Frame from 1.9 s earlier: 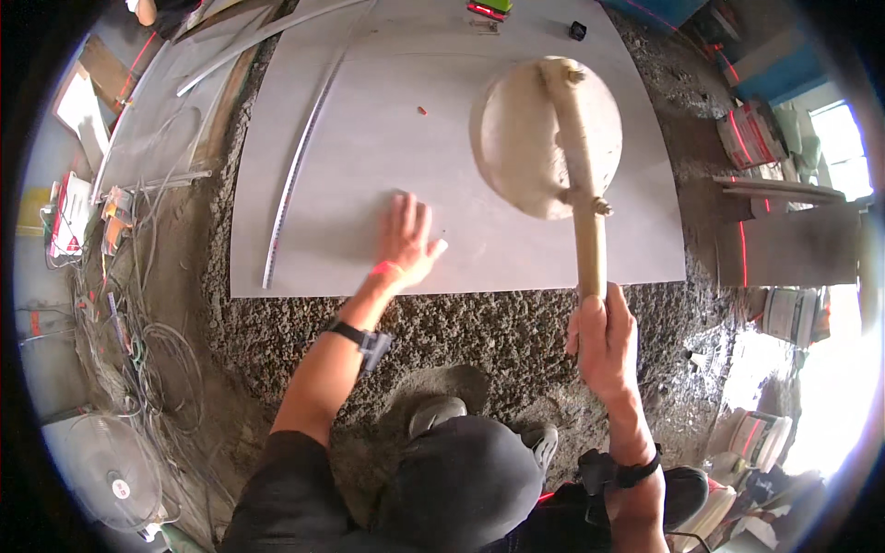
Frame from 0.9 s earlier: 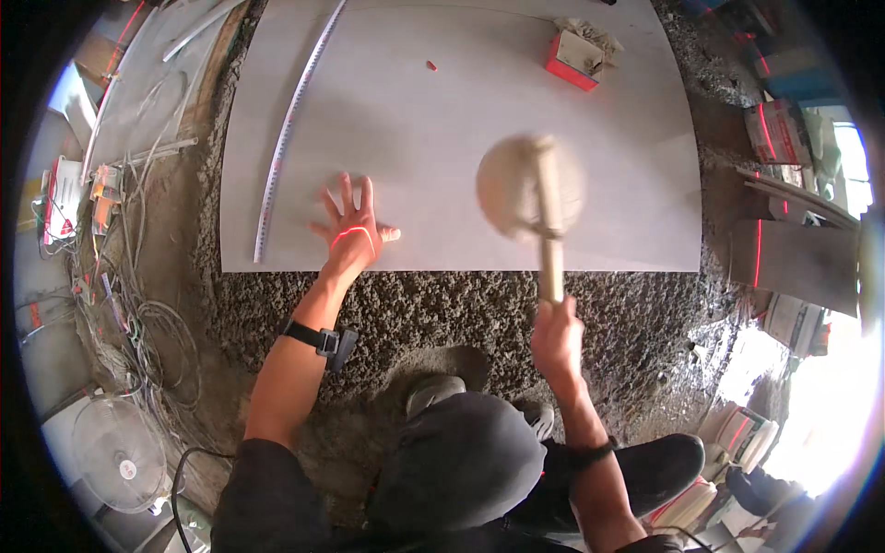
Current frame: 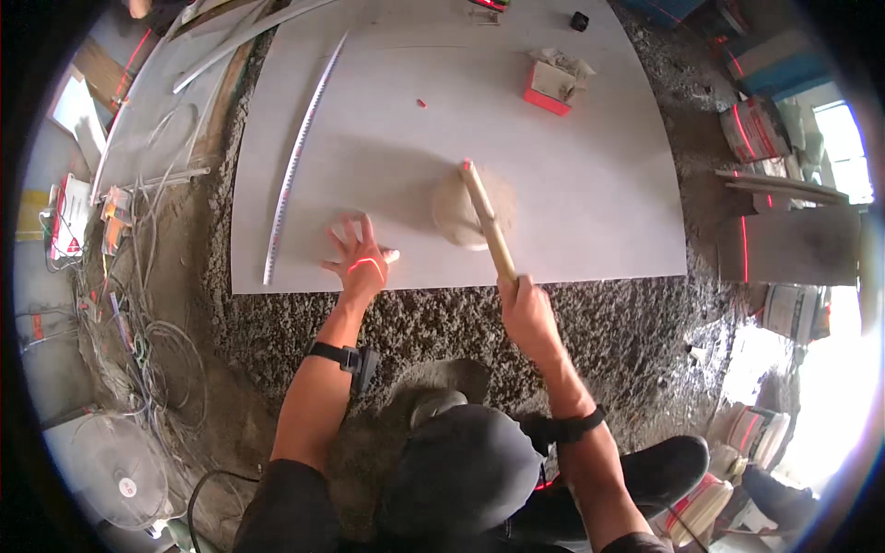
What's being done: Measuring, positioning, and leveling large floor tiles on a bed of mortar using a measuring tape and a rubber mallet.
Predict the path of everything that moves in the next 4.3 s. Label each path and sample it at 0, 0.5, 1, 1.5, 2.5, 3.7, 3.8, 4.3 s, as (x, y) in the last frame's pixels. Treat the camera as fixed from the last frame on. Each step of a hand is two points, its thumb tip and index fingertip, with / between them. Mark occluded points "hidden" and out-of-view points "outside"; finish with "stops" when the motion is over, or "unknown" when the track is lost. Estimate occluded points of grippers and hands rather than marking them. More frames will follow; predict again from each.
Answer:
round-headed mallet with wooden handle: (484, 216) (502, 184) (548, 207) (506, 225) (483, 181) (536, 209) (531, 205) (530, 192)
right hand: (504, 284)/(517, 289) (517, 280)/(525, 291) (539, 298)/(548, 307) (513, 289)/(526, 296) (506, 267)/(520, 274) (542, 279)/(553, 287) (542, 275)/(552, 290) (537, 261)/(548, 274)

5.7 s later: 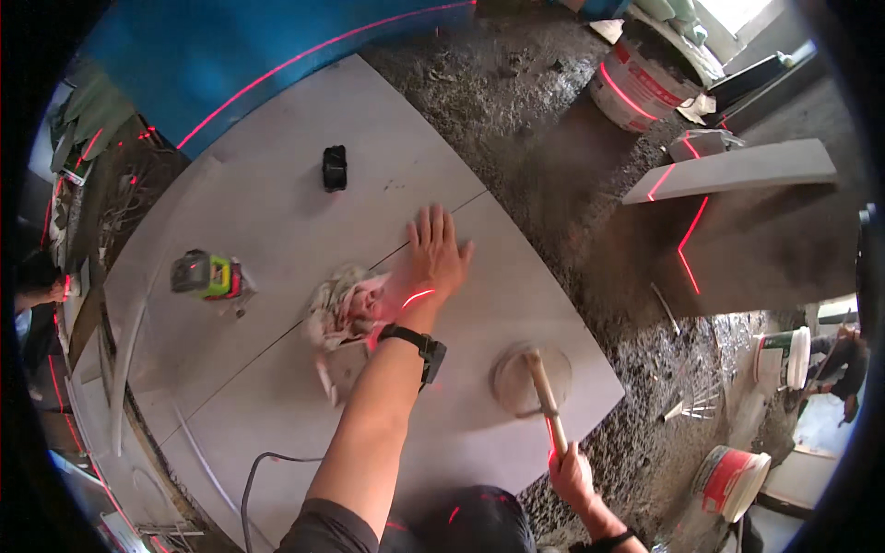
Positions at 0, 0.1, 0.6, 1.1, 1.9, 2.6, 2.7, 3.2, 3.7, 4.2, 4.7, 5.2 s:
round-headed mallet with wooden handle: (541, 387) (543, 392) (527, 381) (510, 344) (518, 338) (524, 350) (526, 344) (532, 348) (545, 335) (495, 388) (420, 409) (423, 405)
left hand: (469, 240)/(446, 211) (486, 222)/(466, 188) (405, 288)/(370, 260) (398, 293)/(371, 266) (453, 250)/(432, 219) (454, 252)/(435, 221) (451, 252)/(431, 222) (462, 246)/(443, 214) (482, 248)/(464, 239) (226, 403)/(206, 392) (215, 414)/(195, 406) (186, 445)/(172, 437)
right hand: (551, 454)/(567, 452) (551, 459)/(566, 458) (539, 443)/(551, 444) (527, 409)/(539, 410) (536, 411)/(546, 406) (539, 410)/(550, 410) (541, 406)/(551, 408) (541, 409)/(553, 409) (564, 386)/(567, 387) (542, 425)/(552, 415) (475, 439)/(481, 428) (474, 440)/(487, 429)

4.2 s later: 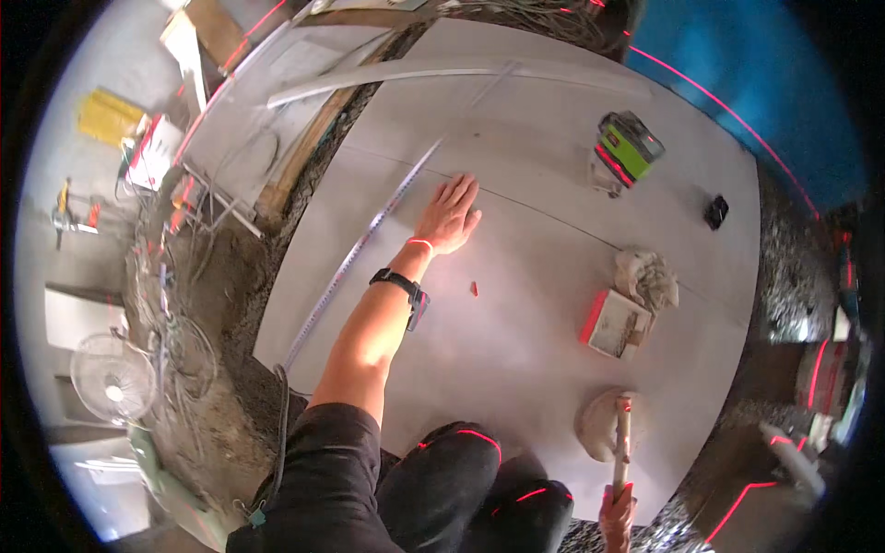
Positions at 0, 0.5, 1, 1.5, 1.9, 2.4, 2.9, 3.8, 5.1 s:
round-headed mallet with wooden handle: (619, 435) (590, 394) (590, 394) (600, 403) (600, 412) (594, 404) (598, 417) (601, 437) (602, 438)
white measuring tape strip: (362, 246) (362, 246) (362, 246) (362, 246) (362, 246) (407, 182) (263, 138) (280, 77) (278, 89)
left hand: (479, 210)/(476, 182) (457, 201)/(448, 175) (367, 176)/(363, 157) (364, 154)/(340, 150) (372, 151)/(342, 156) (352, 260)/(342, 260) (248, 142)/(245, 149) (278, 73)/(271, 81) (282, 100)/(276, 100)
right hand: (611, 489)/(620, 490) (596, 451)/(608, 449) (591, 451)/(605, 454) (597, 458)/(610, 468) (596, 463)/(609, 472) (598, 459)/(611, 462) (605, 471)/(618, 469) (609, 491)/(630, 480) (609, 492)/(631, 482)

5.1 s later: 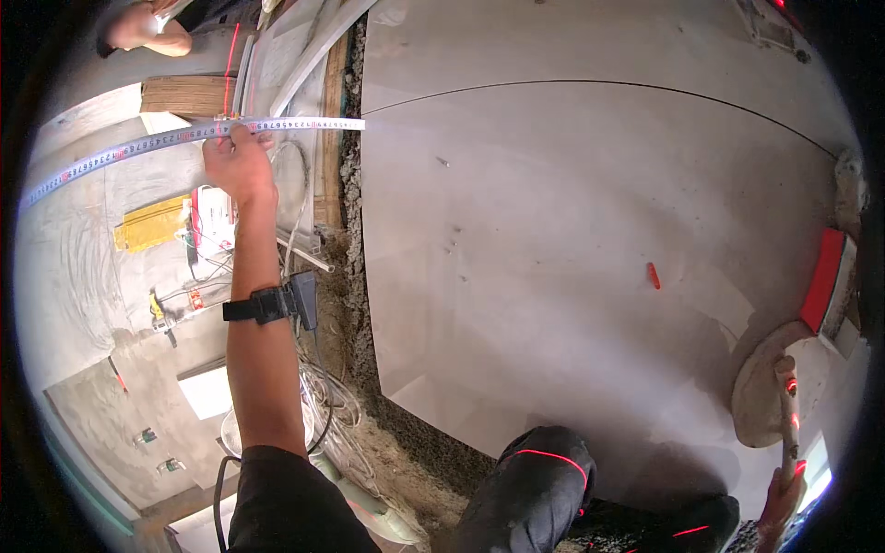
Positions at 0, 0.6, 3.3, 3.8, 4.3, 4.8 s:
round-headed mallet with wooden handle: (785, 398) (784, 397) (822, 373) (769, 414) stops
white measuring tape strip: (201, 131) (196, 129) (299, 448) hidden hidden hidden
left hand: (238, 125)/(234, 130) (237, 120)/(233, 122) (315, 425)/(320, 429) unknown
right hand: (781, 474)/(802, 461) (781, 474)/(798, 460) (810, 455)/(822, 447) unknown

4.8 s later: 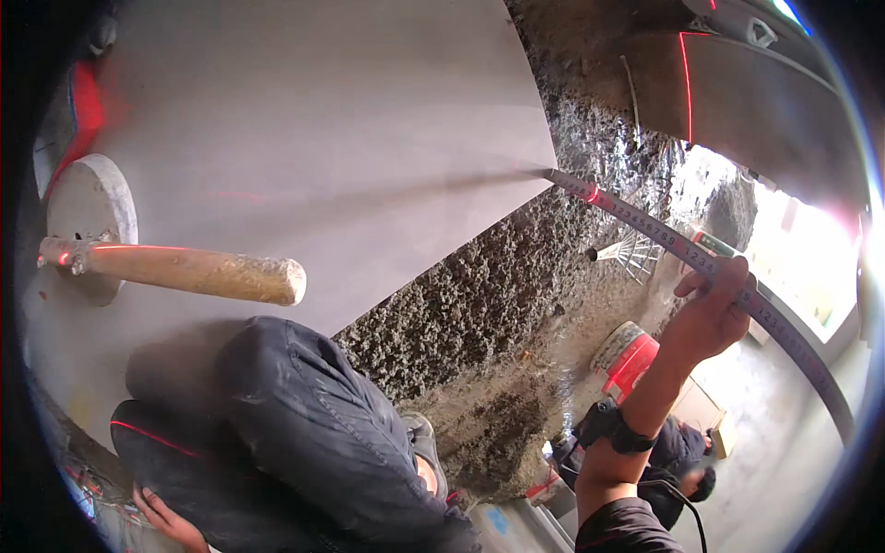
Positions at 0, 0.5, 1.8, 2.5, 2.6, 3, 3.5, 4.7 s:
round-headed mallet with wooden handle: (118, 257) (118, 257) (118, 257) (118, 257) (118, 257) (118, 257) (118, 257) (324, 243)
left hand: (144, 491)/(137, 480) (142, 495)/(131, 481) (155, 485)/(147, 479) (167, 496)/(156, 492) stops

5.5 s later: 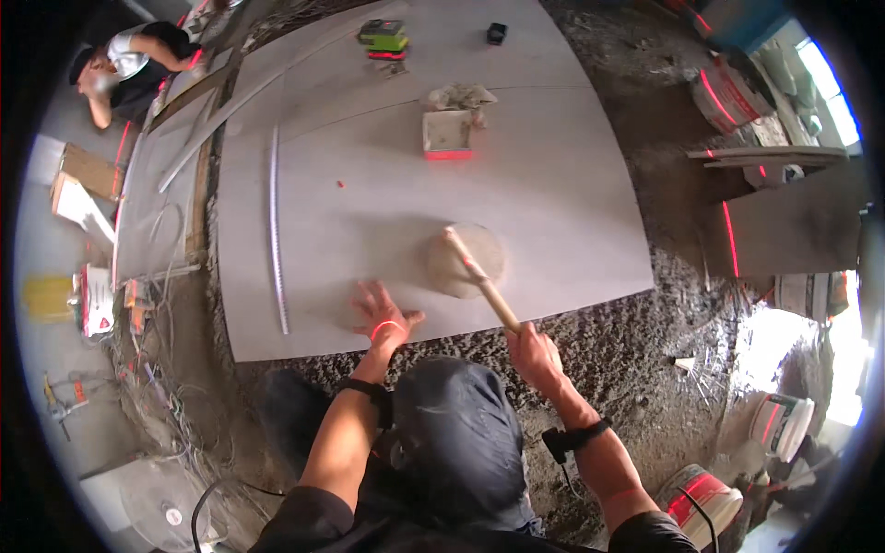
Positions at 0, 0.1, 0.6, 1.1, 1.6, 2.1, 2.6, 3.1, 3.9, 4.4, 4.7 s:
round-headed mallet with wooden handle: (474, 271) (460, 258) (512, 253) (539, 273) (543, 264) (574, 240) (574, 262) (495, 255) (444, 250) (429, 235) (451, 263)
left hand: (424, 314)/(375, 278) (418, 319)/(370, 283) (402, 314)/(356, 280) (399, 313)/(355, 277) unknown
right hand: (513, 328)/(528, 332) (505, 326)/(523, 330) (538, 346)/(548, 353) (549, 341)/(557, 352) (555, 336)/(563, 344) (575, 328)/(579, 339) (572, 340)/(578, 348) (521, 320)/(534, 325) (485, 307)/(499, 306) (471, 289)/(486, 288) (488, 323)/(502, 321)

